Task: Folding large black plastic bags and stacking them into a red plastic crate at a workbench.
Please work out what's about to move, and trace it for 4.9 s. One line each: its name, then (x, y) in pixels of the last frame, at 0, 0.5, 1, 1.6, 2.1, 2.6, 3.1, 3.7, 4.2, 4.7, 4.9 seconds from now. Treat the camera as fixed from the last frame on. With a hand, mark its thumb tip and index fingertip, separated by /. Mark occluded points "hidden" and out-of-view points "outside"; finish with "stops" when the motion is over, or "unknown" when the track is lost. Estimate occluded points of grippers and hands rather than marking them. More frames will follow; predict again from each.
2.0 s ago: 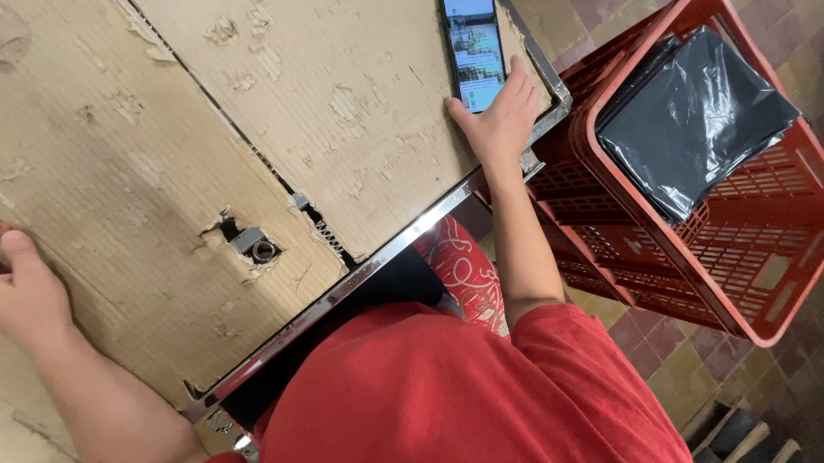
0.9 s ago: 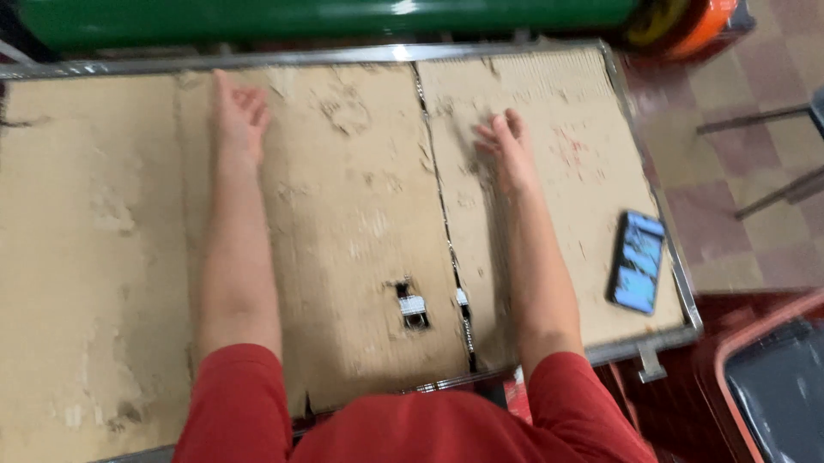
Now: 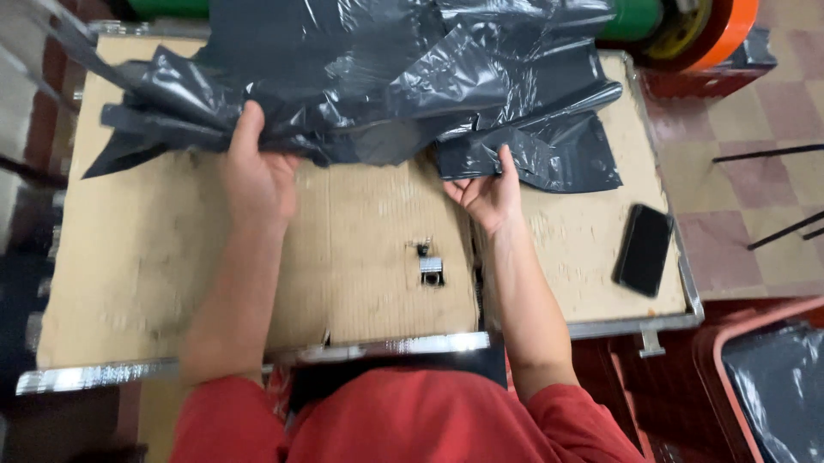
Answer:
black plastic bag bundle: (303, 87) (316, 295) (306, 322) (309, 337) (333, 341) (327, 324) (298, 313) (279, 384) (296, 259) (304, 184) (309, 184)
black plastic bag bundle: (528, 103) (526, 266) stops
left hand: (256, 97)/(262, 98) (322, 454)/(321, 462) (374, 403)/(368, 398) (249, 394)/(228, 400) (235, 388)/(218, 387) (224, 314)/(212, 315) (167, 299)/(150, 307) (115, 424)/(86, 368) (92, 217)/(86, 227) (209, 151)/(192, 131) (189, 143)/(180, 111)
right hand: (505, 143)/(469, 150) (467, 291)/(471, 296) (412, 304)/(420, 279) (429, 262)/(441, 251) (467, 296)/(467, 290) (432, 315)/(451, 299) (412, 293)/(422, 285) (432, 342)/(456, 312) (471, 220)/(461, 208) (369, 102)/(402, 80) (366, 102)/(390, 86)

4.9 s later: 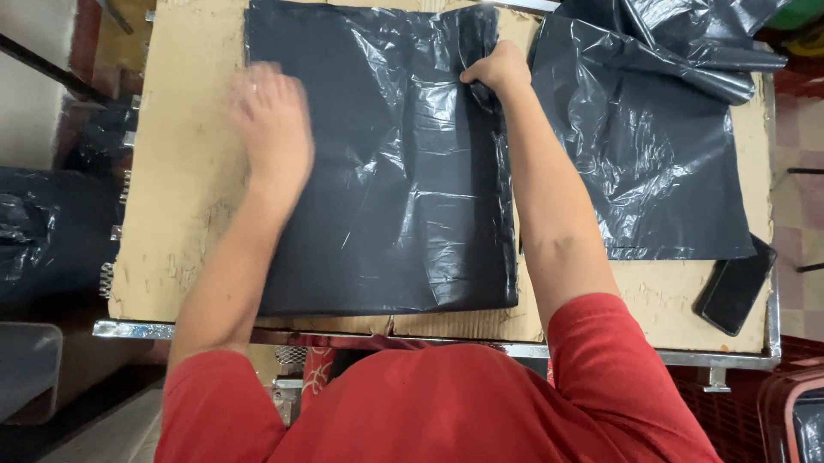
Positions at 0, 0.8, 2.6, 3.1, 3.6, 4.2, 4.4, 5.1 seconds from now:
black plastic bag bundle: (384, 161) (379, 254) (346, 259) (327, 236) stops
black plastic bag bundle: (644, 141) (644, 141) hidden (567, 171) (591, 184) (523, 213) (527, 170) (527, 174)
left hand: (282, 111)/(277, 73) (228, 176)/(265, 172) (371, 223)/(341, 179) (585, 279)/(587, 214) (514, 236)/(537, 226) (498, 173)/(512, 159) (534, 60)/(530, 69) (587, 147)/(580, 112)
right hand: (464, 79)/(492, 63) (501, 287)/(484, 277) unknown

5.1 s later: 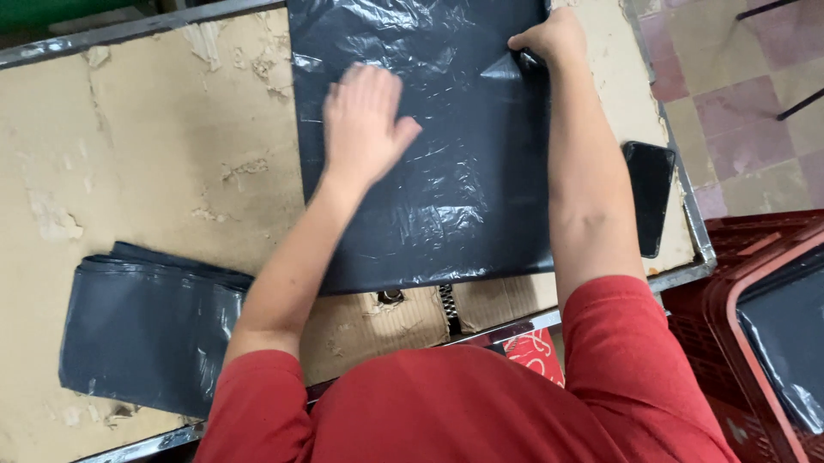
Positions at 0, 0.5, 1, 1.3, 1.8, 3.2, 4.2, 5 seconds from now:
black plastic bag bundle: (431, 141) (437, 202) (444, 250) (451, 253) (496, 234) (136, 384) (311, 340) outside
left hand: (411, 123)/(381, 91) (271, 105)/(324, 116) (360, 260)/(333, 237) (388, 316)/(384, 314) (436, 192)/(407, 197) (111, 325)/(34, 319) (295, 297)/(243, 288) (777, 310)/(816, 300)
right hand: (511, 44)/(544, 30) (561, 184)/(556, 193) (543, 288)/(534, 239) (419, 295)/(404, 269) (538, 267)/(511, 265) (209, 377)/(195, 332) (338, 317)/(348, 281) outside

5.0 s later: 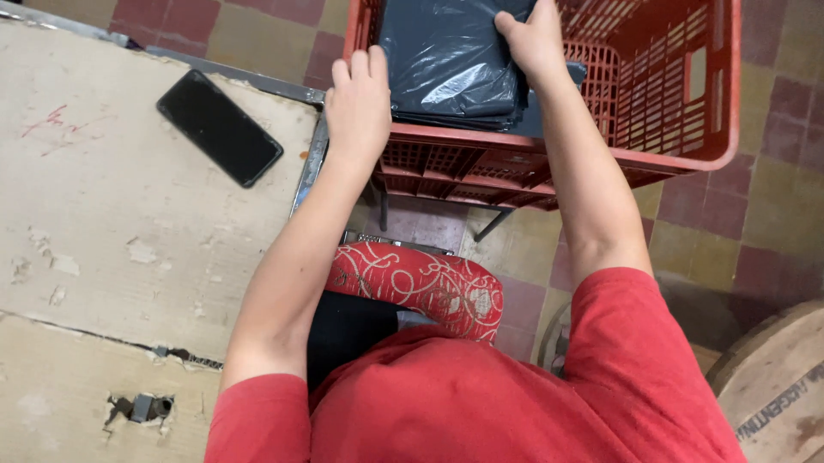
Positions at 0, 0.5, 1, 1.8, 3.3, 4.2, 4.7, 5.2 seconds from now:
black plastic bag bundle: (451, 58) (446, 70) (454, 67) (460, 38) (477, 24) stops
left hand: (387, 87)/(378, 57) (451, 149)/(477, 102) (453, 139)/(479, 117) (292, 284)/(277, 248) outside outside outside outside
right hand: (502, 12)/outside (443, 63)/outside (443, 57)/outside (408, 56)/outside outside outside outside (101, 439)/(74, 427)

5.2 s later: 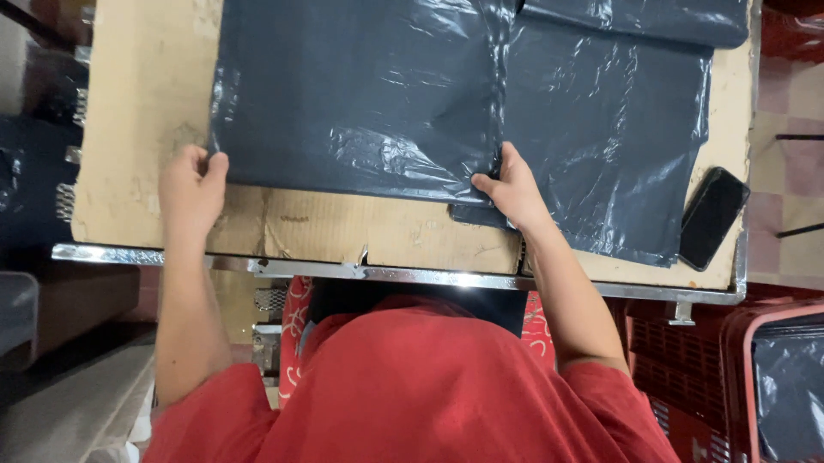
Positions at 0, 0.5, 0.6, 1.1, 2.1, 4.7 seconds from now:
black plastic bag bundle: (358, 96) (356, 92) (358, 81) (353, 95) (352, 153) (279, 145)
black plastic bag bundle: (608, 122) (608, 122) (608, 122) (608, 122) (608, 122) (610, 199)
left hand: (224, 160)/(223, 172) (388, 114)/(367, 61) (415, 117)/(411, 61) outside/(320, 19) (332, 168)/(306, 109) (472, 230)/(520, 220)
right hand: (472, 180)/(479, 155) (479, 14)/outside outside (449, 10)/outside (386, 128)/(415, 90) (767, 261)/(776, 224)

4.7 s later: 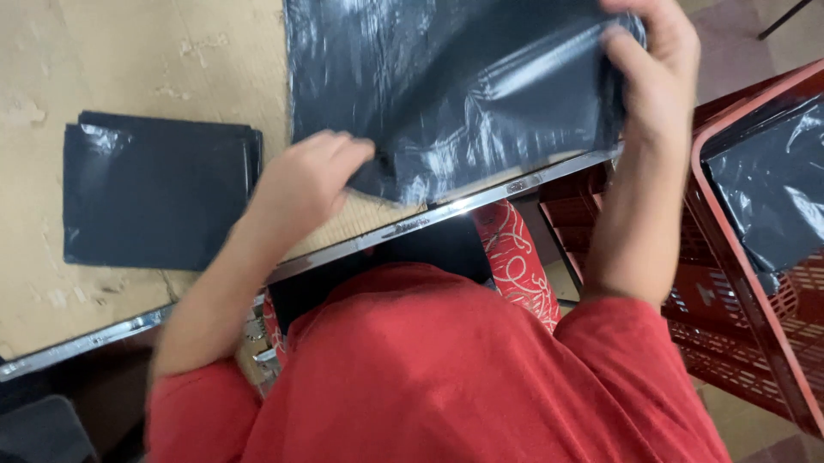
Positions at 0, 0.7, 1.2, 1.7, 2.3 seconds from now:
black plastic bag bundle: (457, 90) (390, 27) (396, 13) (398, 15) (412, 104)
left hand: (331, 187)/(368, 156) outside outside outside (283, 28)/(286, 21)
right hand: (626, 77)/(618, 31) outside outside outside (520, 113)/(518, 117)

